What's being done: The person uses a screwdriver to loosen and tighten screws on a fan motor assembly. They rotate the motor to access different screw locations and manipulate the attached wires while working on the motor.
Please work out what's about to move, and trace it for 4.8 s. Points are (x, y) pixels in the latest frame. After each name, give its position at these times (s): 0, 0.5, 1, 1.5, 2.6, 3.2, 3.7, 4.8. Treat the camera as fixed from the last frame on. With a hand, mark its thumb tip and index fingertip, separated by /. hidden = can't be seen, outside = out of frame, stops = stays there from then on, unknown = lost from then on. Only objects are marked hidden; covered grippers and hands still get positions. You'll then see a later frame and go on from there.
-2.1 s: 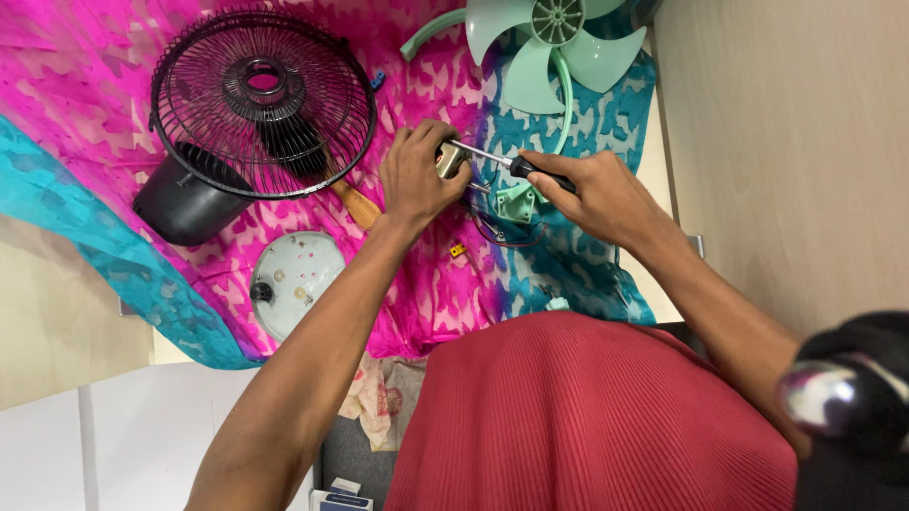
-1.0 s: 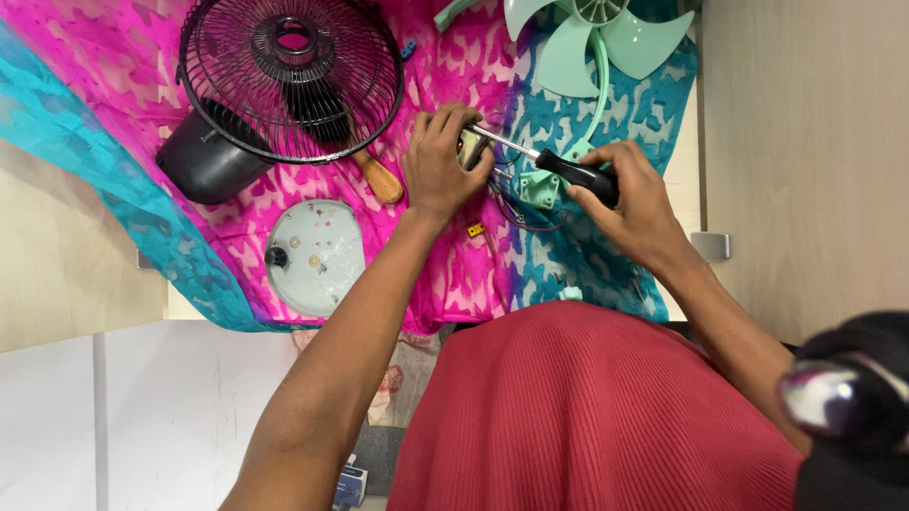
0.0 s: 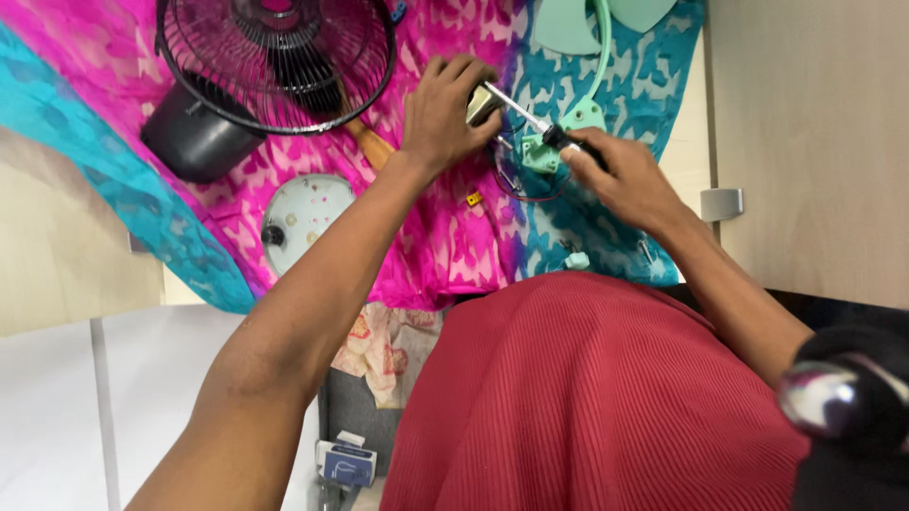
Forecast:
black-handled screwdriver: (547, 131) (642, 85) (631, 98) (619, 114) stops
metal fan motor with wires: (481, 104) (461, 105) (457, 115) (466, 110) (471, 109) (479, 100) (469, 104) (467, 97)
left hand: (494, 113)/(488, 80) (480, 132)/(425, 86) (473, 146)/(416, 104) (482, 139)/(426, 90) (484, 146)/(431, 82) (481, 135)/(446, 56) (478, 135)/(455, 61) (477, 133)/(457, 58)
right hand: (569, 150)/(565, 136) (646, 123)/(661, 108) (567, 117)/(572, 109) (504, 197)/(509, 187) (518, 206)/(518, 195) (527, 196)/(518, 190) (482, 98)/(472, 89) (475, 100)/(473, 89)

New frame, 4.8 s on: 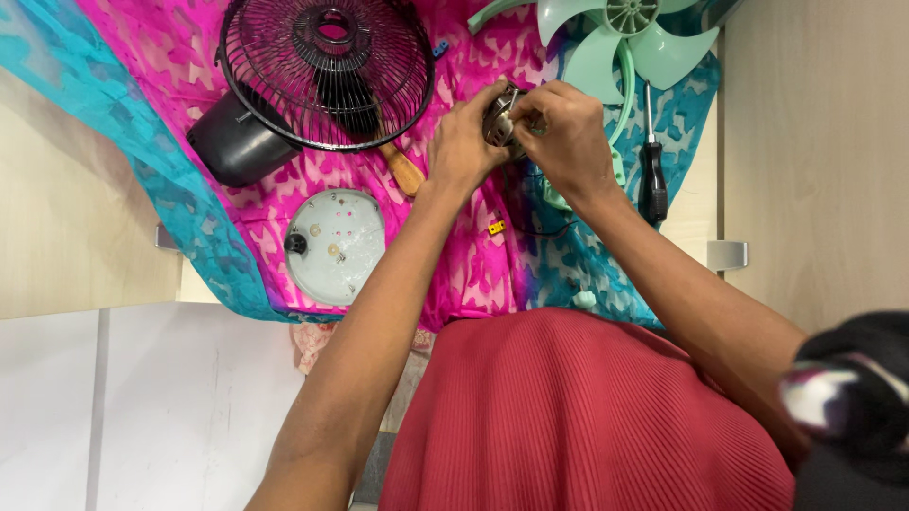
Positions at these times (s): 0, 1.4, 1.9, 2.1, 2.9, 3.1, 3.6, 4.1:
left hand: (510, 152)/(500, 81) (517, 160)/(499, 84) (509, 137)/(494, 90) (503, 118)/(492, 94) (485, 118)/(485, 93) (486, 117)/(484, 93) (490, 119)/(483, 88) (497, 116)/(486, 99)
right hand: (516, 120)/(516, 110) (566, 98)/(574, 94) (585, 84)/(597, 95) (566, 112)/(573, 111) (492, 114)/(519, 116) (497, 114)/(521, 124) (495, 104)/(512, 80) (587, 138)/(589, 141)

